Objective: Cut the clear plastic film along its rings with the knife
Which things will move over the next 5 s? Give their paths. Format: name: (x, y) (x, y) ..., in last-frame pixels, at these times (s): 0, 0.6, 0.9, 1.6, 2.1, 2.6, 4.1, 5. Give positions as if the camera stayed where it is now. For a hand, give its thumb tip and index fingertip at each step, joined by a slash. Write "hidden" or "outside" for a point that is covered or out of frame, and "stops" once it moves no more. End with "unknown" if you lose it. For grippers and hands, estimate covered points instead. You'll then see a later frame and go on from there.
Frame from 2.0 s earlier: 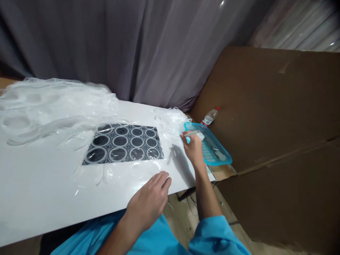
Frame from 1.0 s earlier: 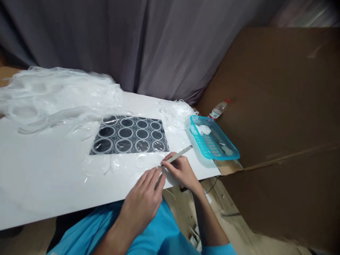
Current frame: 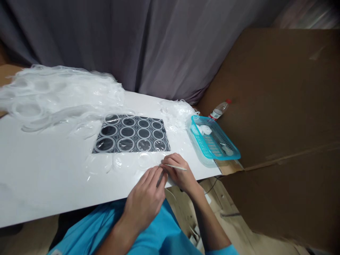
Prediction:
slim silver craft knife: (174, 166) (183, 150) (178, 158) (201, 144) (167, 158) (164, 158) (159, 161) (152, 144)
left hand: (161, 186)/(167, 172) (161, 186)/(167, 172) (160, 186)/(167, 172) (160, 187)/(167, 174) (144, 189)/(151, 173) (144, 188)/(150, 172) (143, 187)/(151, 175) (125, 188)/(132, 172)
right hand: (163, 165)/(161, 167) (167, 155)/(167, 157) (163, 162)/(163, 164) (191, 141)/(190, 143) (150, 164)/(150, 166) (146, 164)/(146, 167) (152, 156)/(147, 158) (132, 152)/(133, 158)

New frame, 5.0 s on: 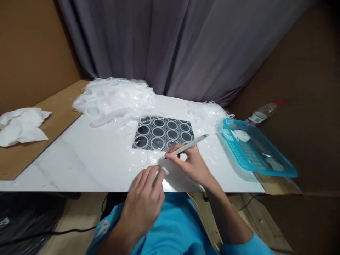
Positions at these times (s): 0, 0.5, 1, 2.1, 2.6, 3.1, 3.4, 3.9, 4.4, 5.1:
slim silver craft knife: (187, 146) (153, 152) (151, 154) (149, 154) (153, 152) (151, 153) (152, 153) (152, 154) (150, 163) (216, 118)
left hand: (159, 183)/(165, 170) (145, 183)/(147, 167) stops
right hand: (168, 151)/(169, 157) (141, 159)/(140, 164) (139, 160)/(139, 164) (137, 160)/(137, 163) (139, 160)/(139, 163) (138, 160)/(140, 164) (139, 160)/(141, 164) (139, 162)/(140, 165) (139, 164)/(139, 165) (201, 113)/(199, 117)

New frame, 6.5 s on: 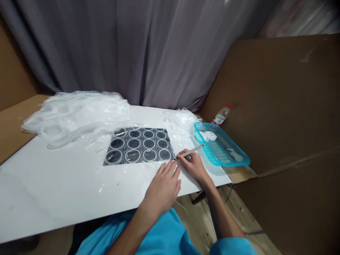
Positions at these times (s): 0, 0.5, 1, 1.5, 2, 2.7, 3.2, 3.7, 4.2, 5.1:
slim silver craft knife: (190, 152) (180, 161) (176, 161) (192, 152) (190, 152) (187, 157) (184, 160) (196, 143) (207, 132) (207, 144)
left hand: (181, 179)/(182, 166) (180, 178)/(182, 166) (179, 177)/(179, 168) (180, 178)/(180, 165) (179, 178)/(180, 165) (179, 178)/(181, 166) (179, 177)/(181, 166) (178, 178)/(181, 167) (178, 178)/(181, 168) (171, 178)/(173, 166)
right hand: (178, 154)/(177, 158) (178, 159)/(175, 161) (180, 160)/(174, 159) (180, 152)/(180, 155) (178, 154)/(177, 156) (177, 157)/(176, 159) (178, 156)/(175, 159) (190, 141)/(190, 145) (198, 130)/(198, 134) (192, 142)/(190, 144)

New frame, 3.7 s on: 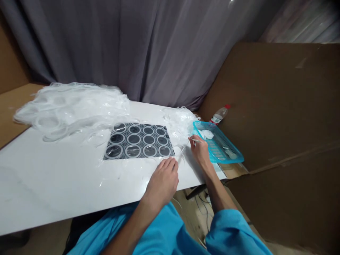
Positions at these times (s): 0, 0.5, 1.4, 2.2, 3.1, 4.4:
slim silver craft knife: (195, 140) (207, 130) (206, 142) (177, 147) (175, 153) (178, 142)
left hand: (178, 173)/(181, 163) (178, 173)/(181, 164) (171, 173)/(173, 162) (170, 175)/(170, 162) (169, 174)/(170, 162) (167, 174)/(172, 161)
right hand: (190, 139)/(189, 143) (198, 128)/(198, 132) (192, 140)/(190, 141) (165, 151)/(165, 155) (166, 152)/(165, 156) (176, 138)/(174, 141)

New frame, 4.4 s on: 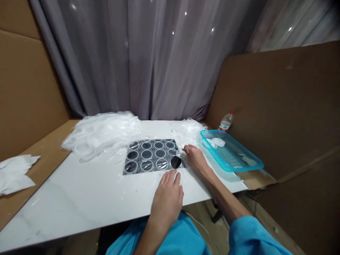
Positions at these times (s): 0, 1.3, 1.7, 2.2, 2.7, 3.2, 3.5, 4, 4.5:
slim silver craft knife: (188, 154) (176, 151) (172, 145) (174, 146) (175, 146) stops
left hand: (180, 185)/(182, 173) (170, 186)/(171, 173) (169, 177)/(170, 167) stops
right hand: (185, 150)/(183, 153) (166, 159)/(170, 161) (164, 153)/(166, 155) (167, 154)/(171, 153) (167, 156)/(171, 155) stops

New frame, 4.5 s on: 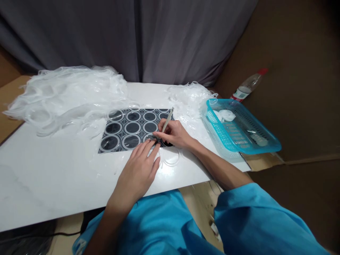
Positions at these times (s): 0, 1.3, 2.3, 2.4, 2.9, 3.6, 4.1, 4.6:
slim silver craft knife: (167, 123) (168, 121) (168, 122) (168, 122) (167, 122) (169, 125) (146, 133) (152, 130)
left hand: (159, 158)/(161, 143) (159, 158)/(161, 143) (158, 158)/(161, 143) (159, 158)/(161, 143) (159, 158)/(161, 143) (133, 169)/(136, 152) (136, 173)/(139, 155) (135, 174)/(137, 154)
right hand: (154, 133)/(161, 132) (154, 133)/(162, 131) (154, 134)/(161, 132) (154, 133)/(161, 132) (154, 134)/(161, 133) (154, 133)/(154, 131) (134, 143)/(136, 146) (139, 138)/(139, 138)

